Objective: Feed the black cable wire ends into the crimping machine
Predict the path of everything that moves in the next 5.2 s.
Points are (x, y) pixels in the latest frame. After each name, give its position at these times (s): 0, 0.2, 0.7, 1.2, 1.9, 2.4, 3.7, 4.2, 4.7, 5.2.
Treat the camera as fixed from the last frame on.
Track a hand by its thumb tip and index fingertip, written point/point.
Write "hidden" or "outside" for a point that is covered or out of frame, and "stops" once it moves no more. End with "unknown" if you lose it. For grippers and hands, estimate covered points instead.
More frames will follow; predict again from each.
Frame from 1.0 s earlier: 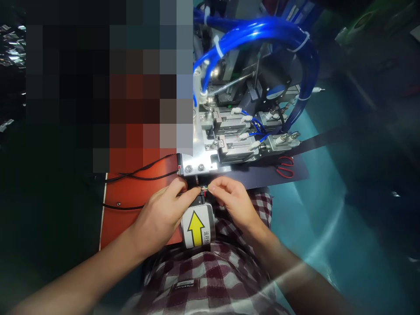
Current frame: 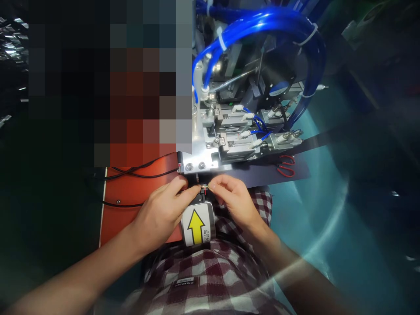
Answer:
right hand: (210, 185)/(212, 192) (210, 185)/(213, 192) (209, 185)/(212, 191) (210, 185)/(212, 191) (212, 182)/(211, 187) (210, 187)/(209, 191) (204, 182)/(206, 189) (208, 182)/(210, 189) (207, 193)/(208, 200) (213, 189)/(211, 195)

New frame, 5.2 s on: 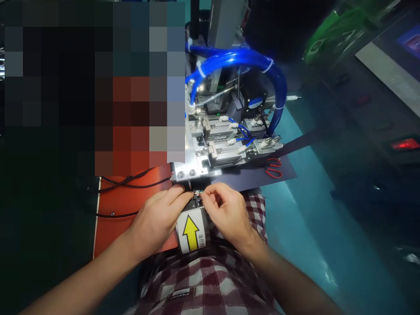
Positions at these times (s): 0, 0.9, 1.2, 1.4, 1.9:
right hand: (206, 194)/(204, 200) (202, 187)/(204, 197) stops

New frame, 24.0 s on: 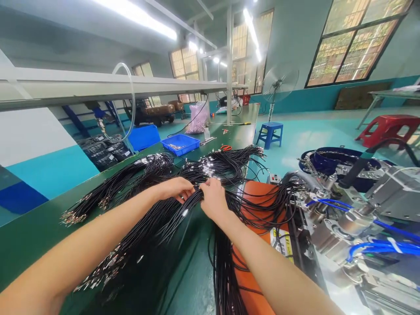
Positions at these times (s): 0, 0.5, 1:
bundle of black cables with metal tips: (205, 197) (203, 209) (194, 217)
left hand: (193, 195)/(192, 192) (178, 204)/(176, 199) (176, 198)/(175, 195)
right hand: (205, 198)/(201, 190) (187, 223)/(185, 206) (183, 222)/(180, 212)

